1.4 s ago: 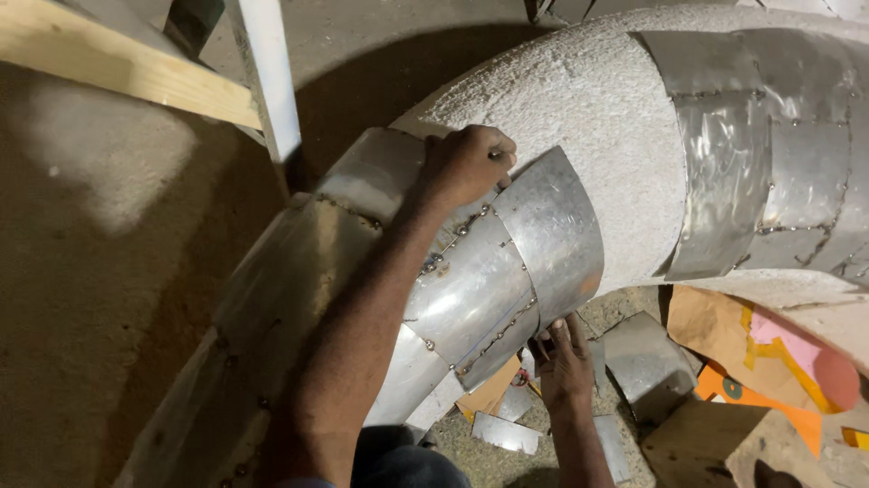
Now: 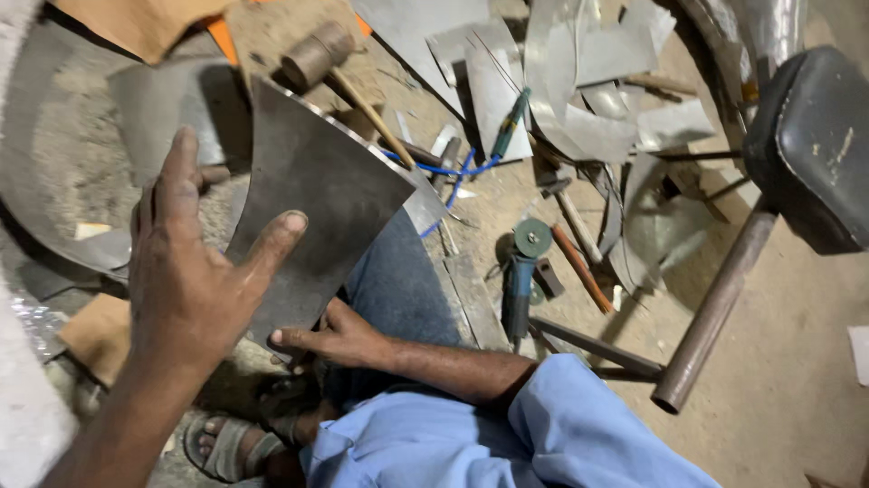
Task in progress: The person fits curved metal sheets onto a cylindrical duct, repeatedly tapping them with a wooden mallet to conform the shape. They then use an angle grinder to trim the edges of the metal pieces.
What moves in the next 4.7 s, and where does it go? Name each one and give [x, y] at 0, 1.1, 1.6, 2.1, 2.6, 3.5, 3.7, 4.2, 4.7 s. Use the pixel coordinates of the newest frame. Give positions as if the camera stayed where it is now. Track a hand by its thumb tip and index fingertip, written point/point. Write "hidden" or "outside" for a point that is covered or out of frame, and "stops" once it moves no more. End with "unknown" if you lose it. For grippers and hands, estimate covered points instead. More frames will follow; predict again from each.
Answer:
curved metal sheet: [315, 197] [362, 260] [370, 263] [363, 273] [357, 273] [369, 268] stops
blue angle grinder: [521, 275] [527, 265] [524, 260] [631, 233] [534, 261] [518, 280] [514, 280] [517, 285] [509, 271]
left hand: [292, 229]/[176, 137] [377, 230]/[339, 182] [386, 233]/[351, 181] [381, 246]/[347, 196] [380, 240]/[345, 194] [383, 239]/[348, 192] stops
right hand: [281, 337]/[276, 322] [504, 298]/[514, 298] [516, 278]/[507, 288] [603, 260]/[615, 249] [528, 268]/[525, 260] [541, 259]/[512, 278] [537, 259]/[507, 277] [546, 269]/[511, 285] [521, 256]/[512, 266]

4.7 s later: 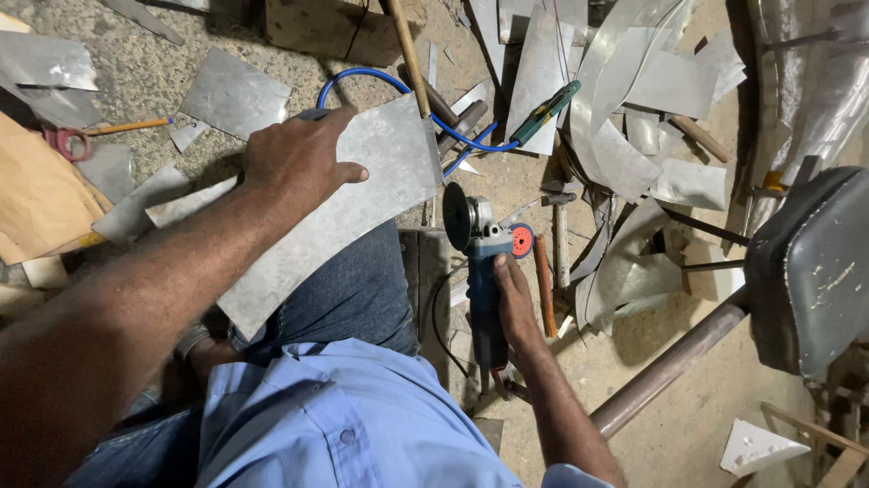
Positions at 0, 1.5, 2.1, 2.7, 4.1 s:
blue angle grinder: [486, 275] [483, 262] [483, 266] [487, 264] [501, 246]
left hand: [365, 181]/[345, 113] [372, 176]/[350, 112] [374, 174]/[354, 111] [372, 176]/[352, 114] [367, 183]/[330, 95]
right hand: [503, 260]/[488, 263] [497, 249]/[502, 235] [498, 253]/[497, 243] [498, 248]/[509, 238] [505, 228]/[483, 237]

